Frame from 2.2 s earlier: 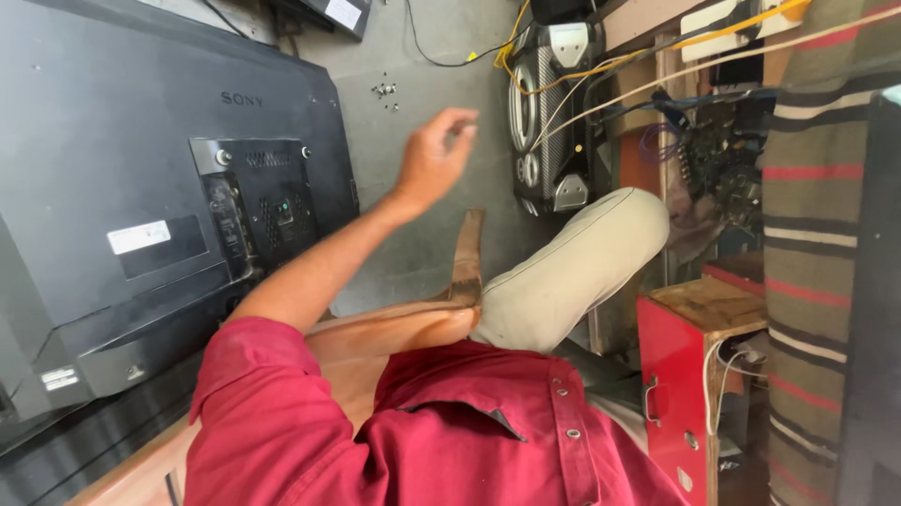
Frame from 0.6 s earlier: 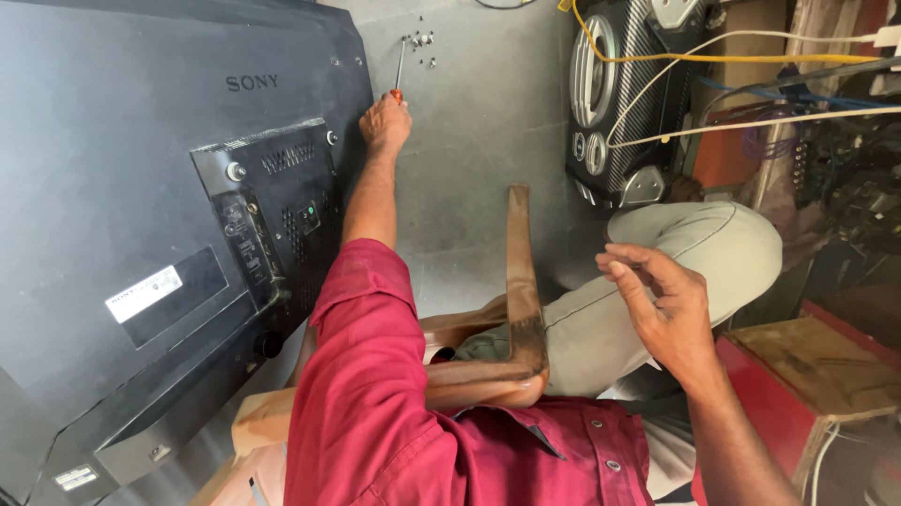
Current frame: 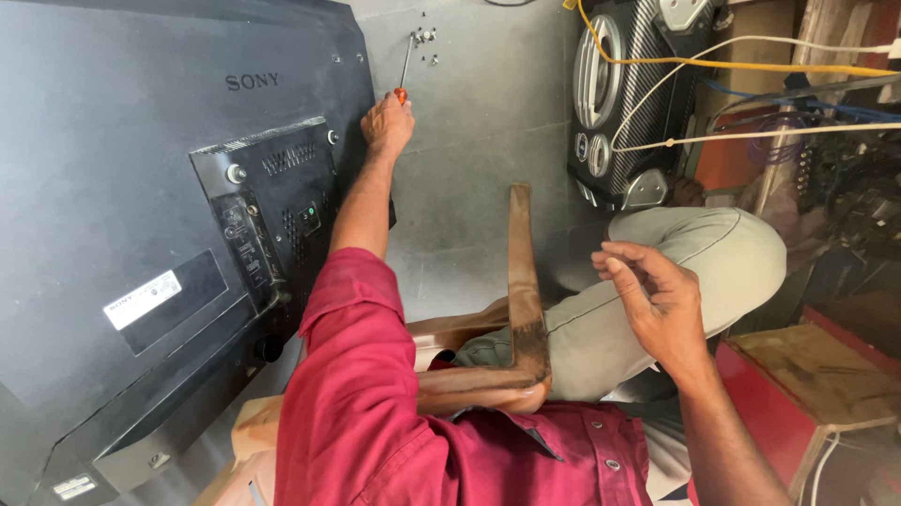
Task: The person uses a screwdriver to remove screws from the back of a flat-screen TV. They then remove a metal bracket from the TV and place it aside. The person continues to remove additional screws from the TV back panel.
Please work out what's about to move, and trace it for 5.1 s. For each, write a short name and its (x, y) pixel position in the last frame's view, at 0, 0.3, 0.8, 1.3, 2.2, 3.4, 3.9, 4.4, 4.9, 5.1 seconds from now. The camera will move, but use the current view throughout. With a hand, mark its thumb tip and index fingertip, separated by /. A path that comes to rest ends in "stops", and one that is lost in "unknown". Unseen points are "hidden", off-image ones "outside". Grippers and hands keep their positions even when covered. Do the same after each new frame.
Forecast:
orange-handled screwdriver: (401, 87) (417, 88) (520, 107) (513, 113) (491, 103) (448, 43) (451, 46) (451, 62) (460, 63) (462, 50)
left hand: (417, 89)/(399, 91) (432, 93)/(421, 99) (535, 129)/(532, 119) (404, 19)/(457, 3) (377, 53)/(395, 87) (415, 12)/outside (399, 8)/outside (400, 16)/(397, 18) (410, 13)/(422, 25) (395, 16)/(393, 10)
right hand: (610, 263)/(605, 245) (564, 221)/(566, 197) (538, 167)/(544, 120) (540, 162)/(543, 144) (513, 133)/(519, 117) (462, 63)/(462, 36) (466, 66)/(467, 39) (478, 85)/(473, 60) (486, 82)/(483, 59) (483, 70)/(481, 47)

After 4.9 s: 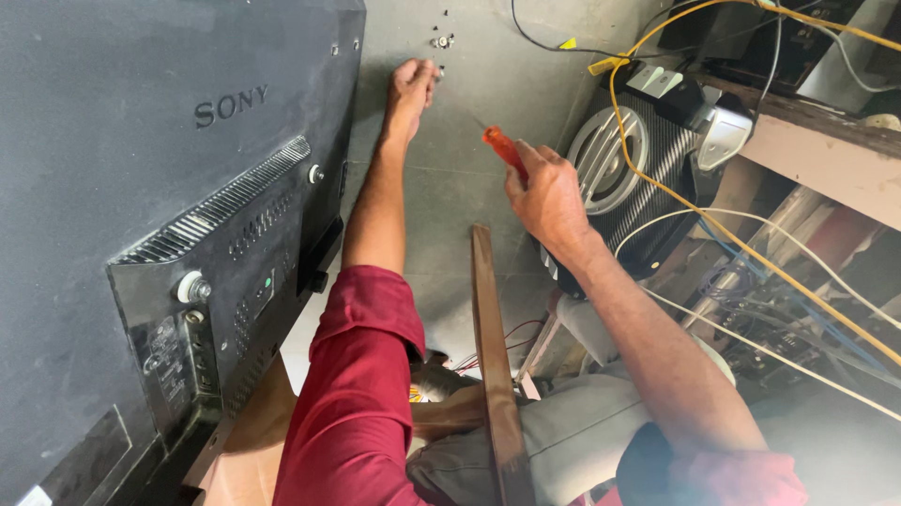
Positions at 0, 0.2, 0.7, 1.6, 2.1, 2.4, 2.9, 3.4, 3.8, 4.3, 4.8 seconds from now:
orange-handled screwdriver: (490, 134) (497, 120) (489, 114) (498, 117) (490, 115) (489, 110) (490, 63) (495, 77) (508, 87) (505, 96) (497, 78)
bunch of small black screws: (442, 41) (442, 41) (442, 41) (442, 41) (429, 67) (422, 61) (421, 54) (420, 46) (419, 39) (423, 47) (427, 66)
left hand: (439, 32)/(447, 51) (421, 31)/(421, 23) (440, 45)/(432, 28) (426, 44)/(429, 26) (437, 20)/(452, 27) (441, 4)/(450, 15) (440, 19)/outside outside outside outside/(450, 13) (446, 26)/(440, 29)
right hand: (513, 170)/(517, 142) (514, 155)/(519, 128) (499, 139)/(505, 115) (519, 152)/(525, 125) (513, 155)/(518, 126) (513, 144)/(518, 116) (498, 90)/(504, 63) (509, 112)/(516, 83) (528, 129)/(532, 101) (529, 137)/(534, 108) (508, 106)/(514, 83)

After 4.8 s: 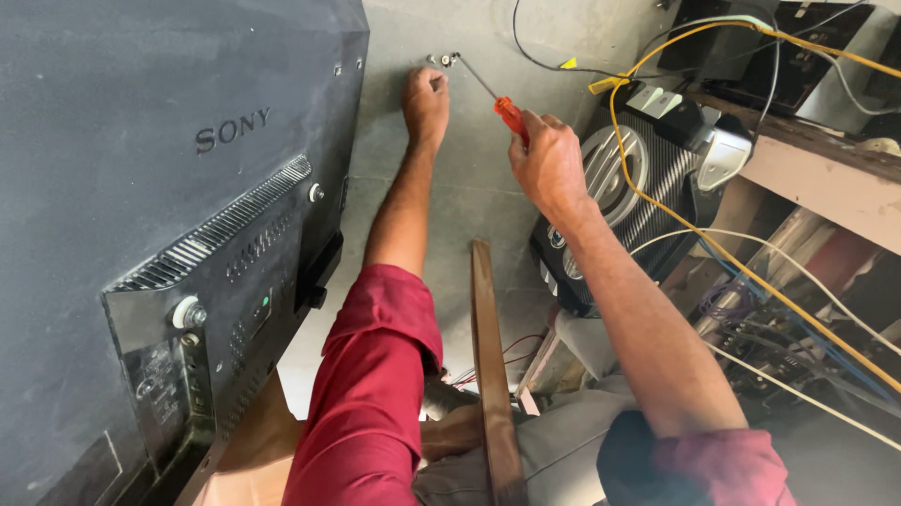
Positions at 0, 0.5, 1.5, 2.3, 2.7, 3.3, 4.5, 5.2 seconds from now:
orange-handled screwdriver: (501, 103) (503, 103) (528, 137) (716, 344) outside outside outside outside
bunch of small black screws: (432, 87) (433, 76) (424, 102) (629, 188) (728, 450) outside outside hidden
left hand: (452, 50)/(445, 52) (457, 45)/(441, 49) (440, 73)/(441, 74) (650, 162)/(663, 178) (773, 441)/(766, 449) outside outside outside
right hand: (513, 130)/(518, 108) (515, 132)/(521, 107) (555, 174)/(560, 148) (727, 418)/(742, 383) outside outside outside outside

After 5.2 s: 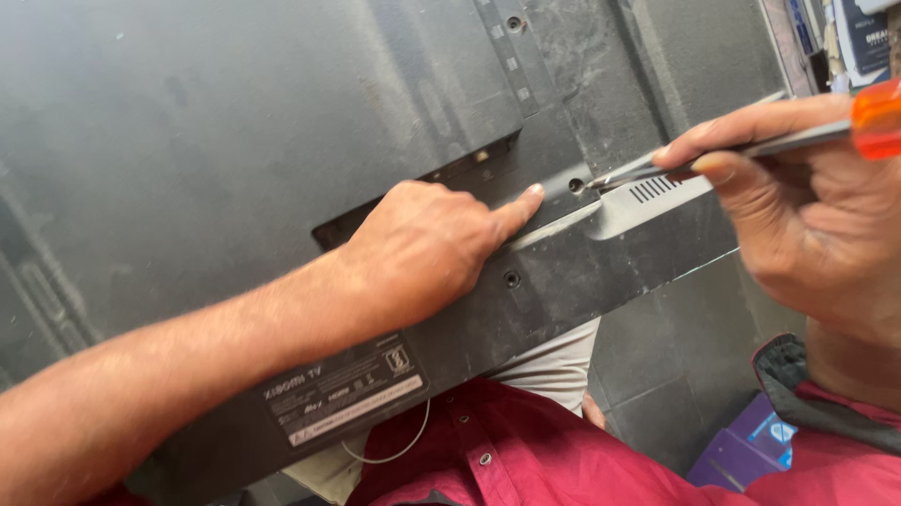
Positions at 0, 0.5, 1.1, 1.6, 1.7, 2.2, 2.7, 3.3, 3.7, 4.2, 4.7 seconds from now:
orange-handled screwdriver: (838, 129) (754, 142) (748, 158) (729, 150) (740, 141) (684, 185) (720, 159) (723, 148) (715, 145) (734, 122) (714, 132)
left hand: (480, 238)/(534, 182) (480, 249)/(534, 189) (486, 242)/(532, 189) (483, 240)/(530, 187) (483, 240)/(531, 186) (479, 240)/(527, 189) (479, 229)/(528, 186) (494, 212)/(532, 182) (485, 221)/(532, 186) (495, 216)/(535, 188) (492, 179)/(521, 177)
right hand: (692, 159)/(684, 145) (642, 170)/(651, 158) (624, 175)/(630, 167) (617, 166)/(619, 148) (640, 164)/(638, 140) (619, 201)/(629, 179) (635, 175)/(624, 158) (619, 176)/(602, 162) (618, 162)/(610, 151) (626, 158)/(610, 145) (640, 161)/(617, 157)

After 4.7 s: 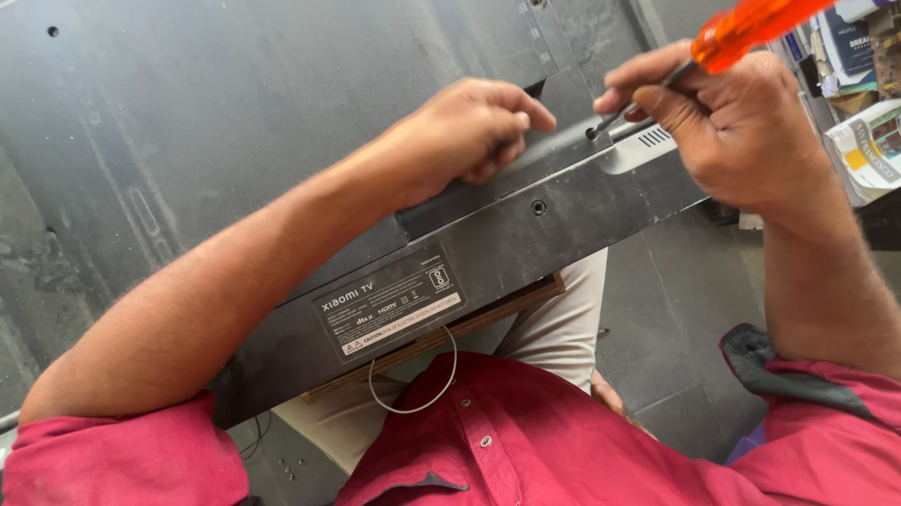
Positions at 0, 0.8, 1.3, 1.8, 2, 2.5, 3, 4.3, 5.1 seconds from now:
orange-handled screwdriver: (707, 52) (739, 26) outside outside outside outside outside outside outside
bunch of small black screws: hidden (459, 100) (460, 84) (463, 79) (463, 80) (463, 84) (463, 82) (414, 29) (418, 28)
left hand: (521, 125)/(545, 128) (498, 44)/(498, 52) (491, 4)/(504, 51) outside/(505, 50) outside/(507, 53) (492, 6)/(504, 62) (492, 3)/(503, 59) outside outside
right hand: (648, 84)/(629, 84) (669, 55)/(654, 63) outside outside outside outside outside outside outside

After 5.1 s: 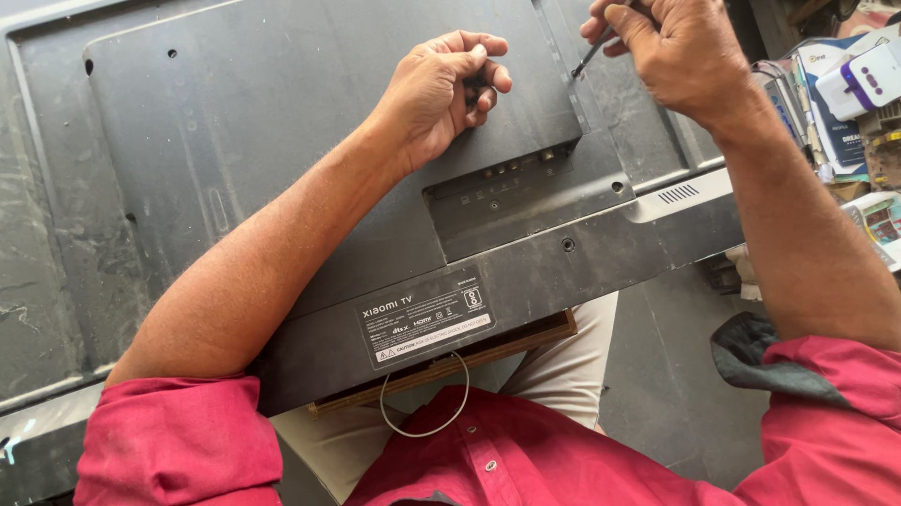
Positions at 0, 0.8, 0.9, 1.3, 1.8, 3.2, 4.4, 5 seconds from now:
orange-handled screwdriver: (612, 28) (612, 33) (612, 33) (611, 35) (608, 37) (613, 13) (612, 77) (585, 116)
bunch of small black screws: (474, 89) (474, 88) (475, 88) (477, 90) (477, 91) (479, 105) (447, 168) (419, 162)
left hand: (479, 49)/(502, 49) (480, 33)/(499, 54) (479, 36)/(499, 53) (489, 37)/(501, 54) (491, 37)/(502, 54) (508, 45)/(515, 69) (450, 93)/(485, 137) (423, 149)/(447, 124)

